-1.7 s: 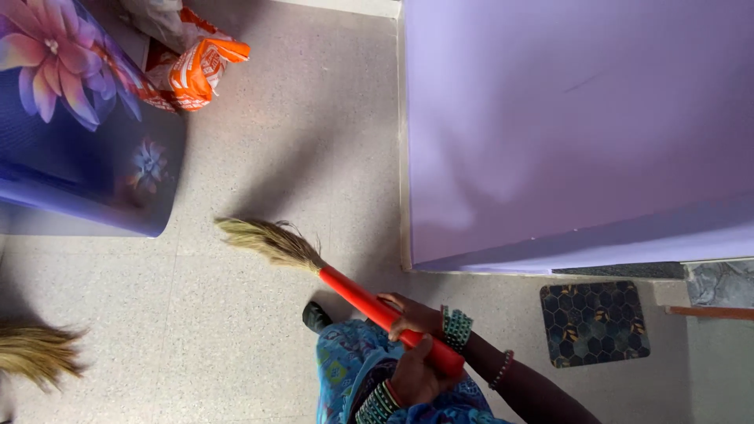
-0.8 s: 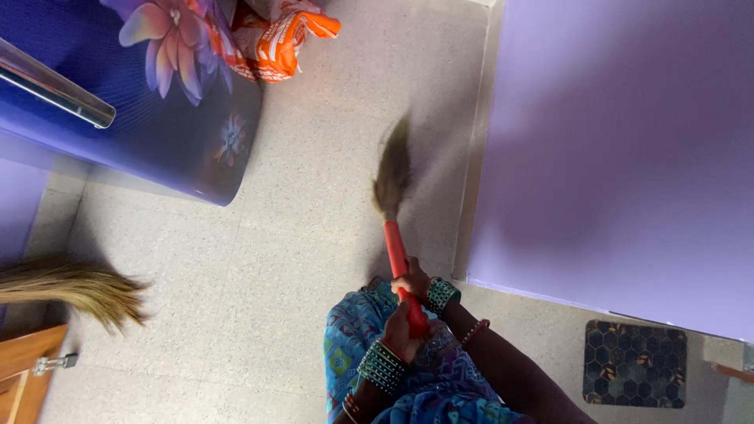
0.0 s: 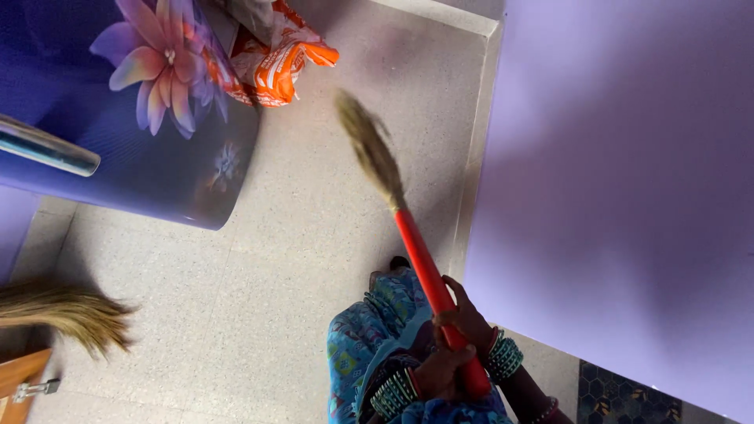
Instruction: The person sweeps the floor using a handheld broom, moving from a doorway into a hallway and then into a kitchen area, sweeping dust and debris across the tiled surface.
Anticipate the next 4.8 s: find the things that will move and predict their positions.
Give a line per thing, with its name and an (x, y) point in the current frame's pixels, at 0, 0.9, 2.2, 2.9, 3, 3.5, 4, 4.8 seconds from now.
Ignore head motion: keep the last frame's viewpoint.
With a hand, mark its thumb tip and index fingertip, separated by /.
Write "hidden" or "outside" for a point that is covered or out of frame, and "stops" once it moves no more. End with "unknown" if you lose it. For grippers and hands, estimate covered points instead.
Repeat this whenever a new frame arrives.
grass broom with red handle: (405, 221) (363, 194) (379, 136) (489, 93) (489, 94) (443, 58) (505, 30) (423, 11)
left hand: (470, 344)/(478, 340) (444, 235)/(465, 241) (415, 199)/(425, 210) (489, 151)/(481, 153) (493, 138)/(488, 146) (486, 106)/(493, 114) (547, 104)/(541, 113) (448, 54)/(458, 63)
right hand: (434, 317)/(440, 274) (421, 236)/(399, 207) (392, 194)/(396, 171) (468, 146)/(481, 128) (469, 145)/(468, 136) (470, 102)/(458, 87) (517, 92)/(518, 77) (435, 52)/(433, 44)

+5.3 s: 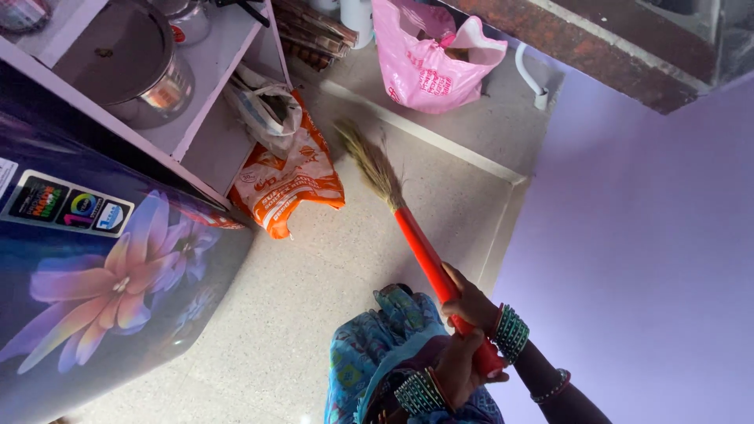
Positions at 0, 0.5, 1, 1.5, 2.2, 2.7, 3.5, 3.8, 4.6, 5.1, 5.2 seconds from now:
grass broom with red handle: (406, 221) (365, 122) (434, 155) (399, 143) (435, 271) (451, 280) (389, 386) (398, 379) outside outside outside
left hand: (479, 332)/(486, 331) (413, 176)/(433, 175) (541, 219)/(568, 225) (464, 191)/(483, 192) (559, 328)/(593, 349) (543, 377)/(563, 399) outside outside outside outside outside
right hand: (443, 313)/(440, 264) (407, 195)/(399, 163) (513, 210)/(488, 173) (449, 190)/(433, 159) (530, 324)/(488, 282) (510, 364)/(504, 315) outside/(438, 388) outside/(449, 391) outside outside outside

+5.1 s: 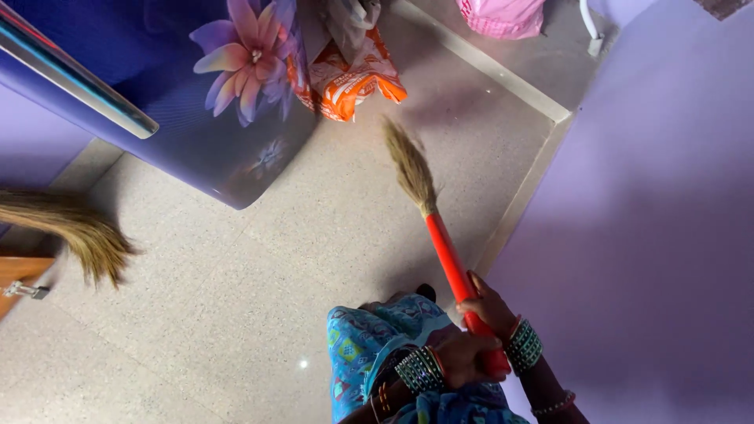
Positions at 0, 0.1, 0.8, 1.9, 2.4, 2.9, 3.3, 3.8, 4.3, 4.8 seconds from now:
grass broom with red handle: (436, 226) (446, 232) (364, 282) (423, 361) (296, 358) (327, 357) (248, 393) outside outside outside
left hand: (497, 341)/(500, 342) (487, 331)/(487, 331) (425, 349)/(431, 346) outside outside outside outside outside outside outside
right hand: (459, 305)/(459, 273) (457, 300)/(457, 278) (396, 342)/(385, 309) (396, 416)/(404, 399) outside/(300, 410) outside/(338, 398) outside outside outside outside

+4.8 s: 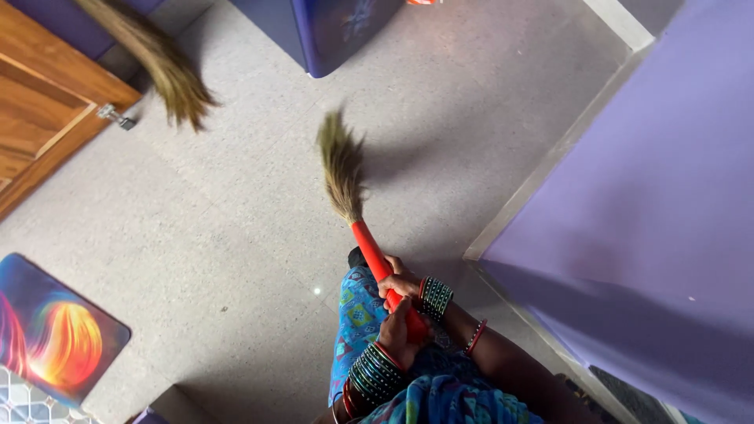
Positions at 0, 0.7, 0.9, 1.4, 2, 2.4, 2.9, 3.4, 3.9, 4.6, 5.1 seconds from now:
grass broom with red handle: (360, 231) (365, 220) (403, 240) (307, 253) (400, 257) (416, 343) (406, 360) (440, 408) (320, 395) outside outside
left hand: (405, 296)/(416, 302) (418, 340)/(426, 341) (407, 336)/(411, 343) (319, 341)/(333, 348) (365, 387)/(372, 384) (378, 407)/(380, 420) outside outside outside outside outside
right hand: (380, 290)/(381, 258) (382, 314)/(393, 269) (386, 311)/(406, 282) (299, 323)/(313, 290) (357, 348)/(389, 310) (373, 382)/(399, 362) outside/(394, 394) outside/(417, 419) outside/(303, 423) outside outside

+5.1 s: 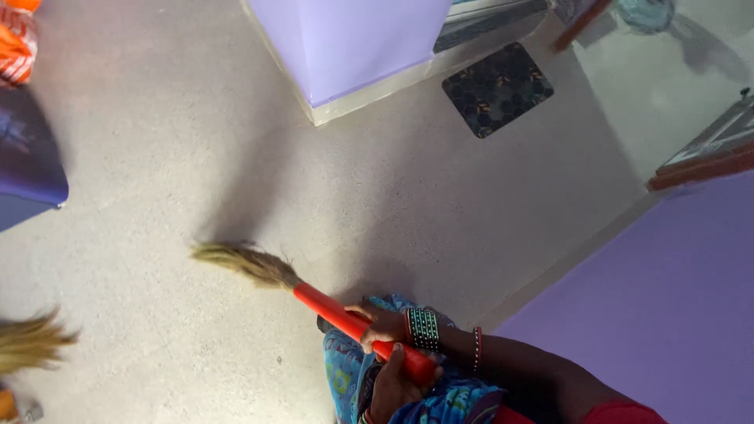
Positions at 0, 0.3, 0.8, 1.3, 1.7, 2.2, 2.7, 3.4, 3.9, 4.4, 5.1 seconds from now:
grass broom with red handle: (307, 294) (338, 249) (290, 360) outside outside outside outside outside outside (324, 374) outside
left hand: (395, 346)/(410, 344) (422, 328)/(433, 324) (373, 364)/(389, 351) (329, 412)/(339, 388) (316, 398)/(319, 379) (275, 410)/(284, 393) (276, 386)/(276, 386) outside outside/(317, 415) (388, 380)/(390, 388) (354, 421)/(351, 393)
right hand: (367, 350)/(346, 314) (390, 323)/(376, 276) (350, 380)/(330, 349) outside (287, 416)/(258, 384) outside/(238, 402) (241, 418)/(216, 386) outside outside/(268, 421) (367, 396)/(369, 389) outside

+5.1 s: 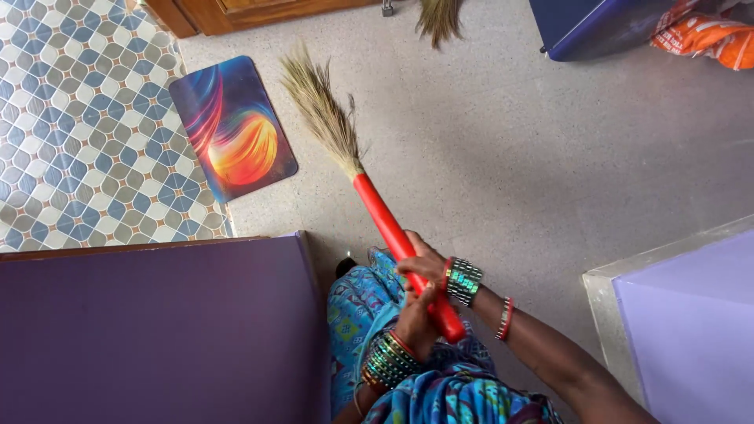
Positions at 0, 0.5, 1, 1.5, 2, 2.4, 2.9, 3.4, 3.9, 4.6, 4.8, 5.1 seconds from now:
grass broom with red handle: (365, 188) (389, 257) (396, 186) (416, 139) (376, 138) (364, 52) (461, 79) (328, 20) outside outside outside outside
left hand: (430, 282)/(434, 279) (469, 296)/(512, 309) (453, 226)/(482, 244) (474, 230)/(460, 239) (397, 197)/(399, 202) (402, 140)/(396, 141) (456, 138)/(456, 146) (354, 81)/(364, 90) (342, 67)/(337, 72) (261, 31)/(266, 41) (257, 21)/(254, 31) (231, 54)/(247, 67)
right hand: (401, 269)/(399, 237) (456, 298)/(449, 295) (432, 242)/(432, 225) (432, 213)/(442, 188) (373, 180)/(376, 173) (373, 108)/(373, 101) (443, 115)/(449, 119) (330, 49)/(335, 51) (301, 23)/(309, 20) (235, 15)/(243, 23) (230, 7)/(235, 10) (222, 42)/(241, 49)

